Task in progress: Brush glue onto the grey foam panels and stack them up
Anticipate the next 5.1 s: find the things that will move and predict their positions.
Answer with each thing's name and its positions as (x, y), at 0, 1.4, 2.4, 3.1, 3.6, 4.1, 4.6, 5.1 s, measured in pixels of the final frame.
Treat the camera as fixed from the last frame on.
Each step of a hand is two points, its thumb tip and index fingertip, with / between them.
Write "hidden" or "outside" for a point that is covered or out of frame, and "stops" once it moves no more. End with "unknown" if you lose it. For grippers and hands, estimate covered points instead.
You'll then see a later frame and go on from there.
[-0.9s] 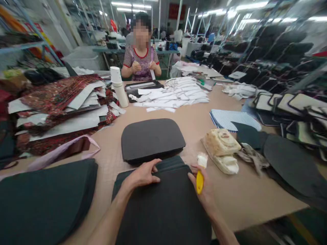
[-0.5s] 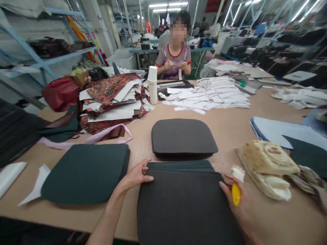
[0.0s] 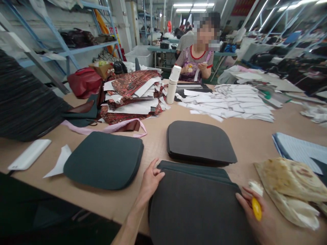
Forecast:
yellow-handled glue brush: (256, 202) (237, 192) (186, 168) (185, 169) (187, 185) (181, 189) (176, 181) (220, 193)
grey foam panel: (197, 211) (193, 217) (183, 219) (186, 219) (199, 219) (203, 222) (206, 221) (198, 218)
left hand: (164, 173)/(158, 159) (167, 178)/(160, 157) (171, 179)/(163, 158) (172, 175)/(163, 158) (164, 173)/(158, 159) (165, 169)/(160, 156) (165, 171)/(160, 158) (163, 171)/(163, 160)
right hand: (239, 195)/(244, 189) (217, 187)/(223, 178) (173, 170)/(175, 164) (173, 170)/(175, 167) (178, 182)/(177, 177) (179, 191)/(175, 190) (173, 182)/(171, 180) (212, 193)/(212, 187)

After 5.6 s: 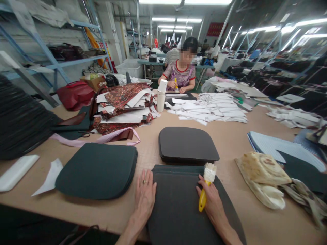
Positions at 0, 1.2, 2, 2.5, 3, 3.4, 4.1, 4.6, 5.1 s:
yellow-handled glue brush: (206, 187) (128, 165) (229, 192) (243, 208) (235, 164) (178, 138) (170, 128) (169, 120) (173, 117)
dark green fabric panel: (97, 169) (94, 172) (184, 192) (187, 197) (189, 182) stops
left hand: (153, 183)/(154, 172) (112, 184)/(117, 182) (142, 207)/(137, 202) (148, 222)/(144, 216) (192, 178)/(190, 163) (190, 169)/(185, 155) (191, 170)/(186, 155) (190, 171)/(186, 154) (186, 162)/(186, 155)
right hand: (198, 188)/(198, 184) (119, 172)/(122, 166) (218, 198)/(217, 186) (232, 210)/(231, 201) (231, 159)/(222, 155) (171, 139)/(173, 139) (164, 130)/(165, 131) (165, 120)/(168, 125) (171, 118)/(170, 118)

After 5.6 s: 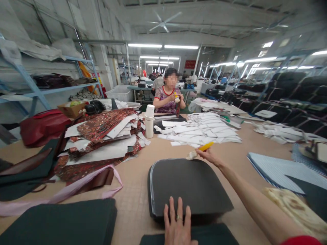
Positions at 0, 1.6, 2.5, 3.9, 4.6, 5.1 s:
yellow-handled glue brush: (201, 150) (277, 233) (198, 223) (305, 218) hidden hidden
grey foam panel: (188, 186) (188, 186) (188, 186) (188, 173) (251, 226) outside
left hand: (197, 240)/(188, 207) (192, 243)/(192, 210) (151, 200)/(160, 182) (181, 190)/(185, 189) outside/(78, 214) outside
right hand: (196, 150)/(198, 153) (265, 224)/(259, 216) (186, 220)/(186, 216) (286, 217)/(275, 199) unknown

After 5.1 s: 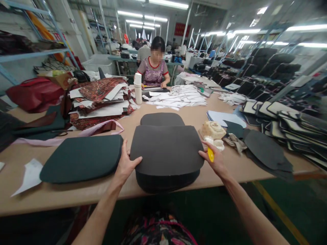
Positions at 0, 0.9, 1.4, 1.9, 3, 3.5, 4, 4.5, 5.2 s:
yellow-handled glue brush: (210, 151) (202, 153) (201, 153) (199, 154) (198, 153) (193, 162) (194, 165) stops
grey foam panel: (167, 150) (167, 157) (167, 157) (167, 157) (166, 156) (166, 158) stops
right hand: (200, 151)/(202, 143) (195, 156)/(195, 147) (194, 157)/(193, 147) (193, 158)/(192, 148) (194, 157)/(192, 149) (187, 165)/(187, 158) (186, 168)/(187, 160) stops

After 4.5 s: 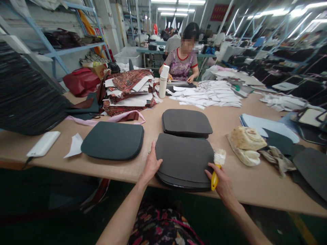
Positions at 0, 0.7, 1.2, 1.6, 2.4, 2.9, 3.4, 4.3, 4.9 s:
yellow-handled glue brush: (217, 171) (217, 171) (217, 171) (217, 171) (221, 170) (223, 169) (222, 165) (213, 162) (215, 162)
grey foam panel: (184, 157) (185, 157) (185, 158) (184, 158) (185, 166) (186, 163) (186, 153) (185, 164) (183, 162)
left hand: (162, 160)/(153, 142) (162, 160)/(154, 141) (162, 161)/(158, 143) (158, 160)/(150, 146) (184, 169)/(185, 156) (192, 151)/(197, 146) (199, 142)/(201, 141) (177, 154)/(177, 144) (159, 155)/(159, 147)

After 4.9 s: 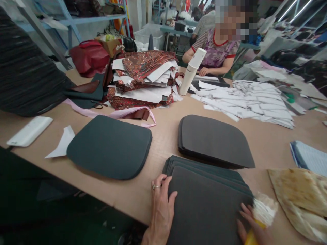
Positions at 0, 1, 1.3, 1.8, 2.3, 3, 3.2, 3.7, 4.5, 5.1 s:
yellow-handled glue brush: (257, 225) (256, 224) (256, 224) (254, 225) (255, 225) (208, 184) (207, 184) (247, 204) (278, 226) (230, 203)
grey foam panel: (204, 211) (187, 191) (196, 201) (211, 208) (217, 215) (237, 222) (237, 223) (236, 230) outside outside
left hand: (170, 191)/(172, 178) (166, 182)/(173, 175) (166, 181)/(173, 176) (182, 180)/(194, 172) (194, 184)/(201, 169) (190, 183)/(195, 159) (190, 183)/(195, 159) (192, 182)/(201, 175) (181, 183)/(181, 164) (129, 163)/(130, 168)

